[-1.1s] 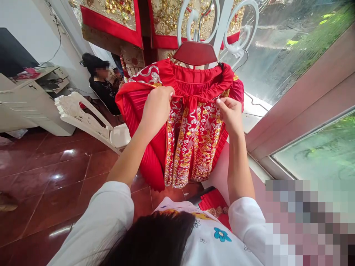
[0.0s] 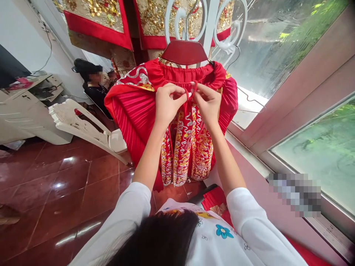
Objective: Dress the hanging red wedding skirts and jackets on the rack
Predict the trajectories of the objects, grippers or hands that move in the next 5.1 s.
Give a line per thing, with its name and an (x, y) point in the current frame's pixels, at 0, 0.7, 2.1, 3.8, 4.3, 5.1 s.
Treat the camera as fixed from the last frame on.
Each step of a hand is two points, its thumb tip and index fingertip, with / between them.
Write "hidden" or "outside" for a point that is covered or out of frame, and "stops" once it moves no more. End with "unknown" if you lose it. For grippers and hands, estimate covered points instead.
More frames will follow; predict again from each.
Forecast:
red pleated embroidered skirt with drawstring: (176, 118) (176, 116) (174, 112) (172, 115) (169, 112) (174, 112)
left hand: (187, 95)/(187, 93) (186, 98)/(186, 98) (164, 95)/(165, 92) (186, 104)/(186, 95) (168, 108)/(172, 104) (178, 112)/(180, 111)
right hand: (194, 91)/(189, 85) (191, 92)/(185, 95) (206, 100)/(203, 97) (230, 107)/(227, 100) unknown

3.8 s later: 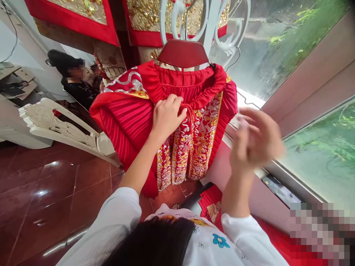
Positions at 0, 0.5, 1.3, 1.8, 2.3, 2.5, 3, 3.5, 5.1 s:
red pleated embroidered skirt with drawstring: (169, 122) (167, 120) (171, 119) (166, 121) (163, 117) (163, 118) (165, 120) (164, 118) (162, 117)
left hand: (185, 110)/(185, 101) (166, 116)/(170, 111) (176, 119)/(178, 118) (177, 134)/(170, 130) (174, 152)/(174, 151) (176, 157)/(176, 153) stops

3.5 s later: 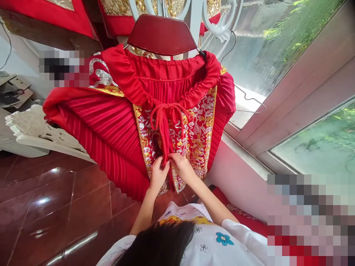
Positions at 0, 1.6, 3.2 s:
right hand: (171, 160)/(167, 157) (173, 163)/(172, 165) (171, 132)/(172, 141)

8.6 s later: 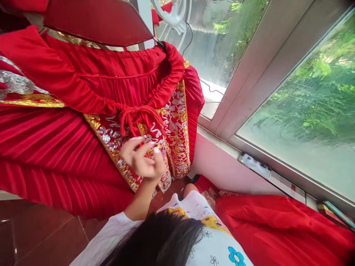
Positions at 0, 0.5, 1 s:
red jacket with gold and silver embroidery: (283, 231) (273, 236) (162, 220)
left hand: (158, 151)/(155, 144) (224, 244)/(229, 234) (120, 239)/(136, 201)

